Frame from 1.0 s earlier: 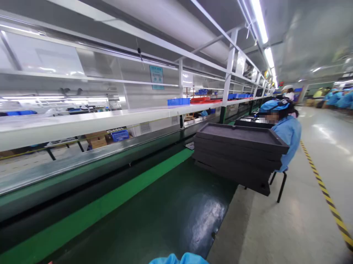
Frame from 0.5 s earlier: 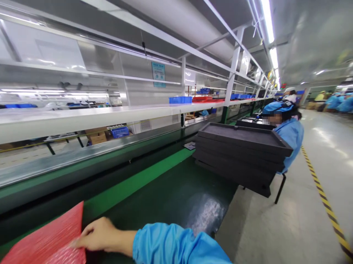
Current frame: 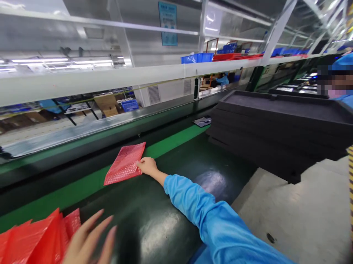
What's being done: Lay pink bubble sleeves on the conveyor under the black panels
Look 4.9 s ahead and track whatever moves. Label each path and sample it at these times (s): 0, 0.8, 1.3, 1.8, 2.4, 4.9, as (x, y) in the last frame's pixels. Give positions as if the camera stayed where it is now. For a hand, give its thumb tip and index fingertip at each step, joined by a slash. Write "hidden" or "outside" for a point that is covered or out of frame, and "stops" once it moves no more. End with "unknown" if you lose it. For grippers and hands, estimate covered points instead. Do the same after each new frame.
pink bubble sleeve: (125, 163) (142, 145) (132, 150) (137, 150) (135, 152) (116, 155)
black panel: (203, 122) (203, 122) (203, 122) (203, 122) (196, 128) hidden
right hand: (138, 164)/(138, 167) (149, 150)/(147, 154) (154, 149)/(154, 151) (160, 147)/(161, 147) (184, 135)/(190, 134) unknown

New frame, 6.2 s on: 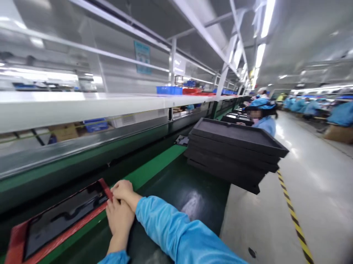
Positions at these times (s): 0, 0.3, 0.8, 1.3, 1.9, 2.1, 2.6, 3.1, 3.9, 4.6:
pink bubble sleeve: hidden hidden hidden hidden hidden outside (83, 223) (118, 186) (124, 174) (124, 174)
black panel: (182, 140) (182, 140) (182, 140) (182, 140) (182, 140) (182, 140) (182, 140) (182, 140) (164, 149) (159, 150)
right hand: (111, 190)/(111, 192) (119, 188)/(115, 189) (128, 184)/(125, 186) (126, 182)/(124, 185) (116, 185)/(117, 188) (96, 197)/(96, 216) (120, 189)/(124, 187) (146, 166)/(148, 166) (162, 158)/(168, 155) (157, 157)/(164, 157)

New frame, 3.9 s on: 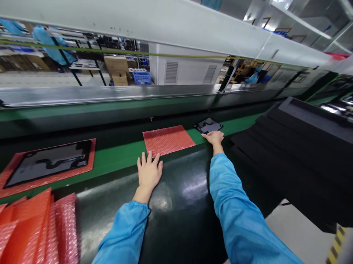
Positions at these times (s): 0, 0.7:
left hand: (159, 162)/(157, 154) (169, 160)/(167, 153)

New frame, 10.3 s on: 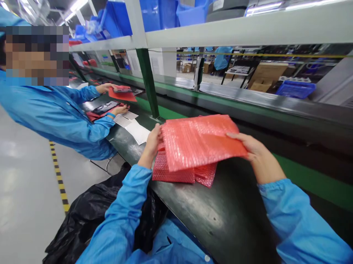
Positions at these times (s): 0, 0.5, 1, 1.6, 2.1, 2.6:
stack of pink bubble sleeves: (200, 143) (189, 134) (168, 162) (180, 158) (179, 161) (174, 163)
left hand: (165, 127)/(166, 129) (159, 133)/(154, 125) (157, 172)/(157, 166) (153, 139)/(156, 139) (158, 159)/(153, 157) (166, 146)/(162, 146)

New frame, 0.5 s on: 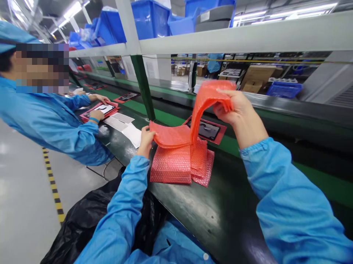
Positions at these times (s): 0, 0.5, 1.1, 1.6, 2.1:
stack of pink bubble sleeves: (185, 136) (165, 164) (177, 159) (177, 163) (172, 165)
left hand: (156, 136)/(151, 128) (155, 174)/(155, 169) (150, 142)/(153, 142) (155, 161)/(150, 160) (163, 148)/(159, 148)

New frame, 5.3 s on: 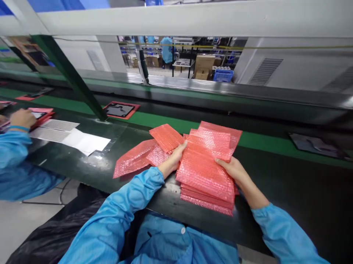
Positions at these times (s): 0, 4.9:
stack of pink bubble sleeves: (205, 167) (152, 135)
right hand: (215, 158)/(217, 156) (155, 145)/(164, 154)

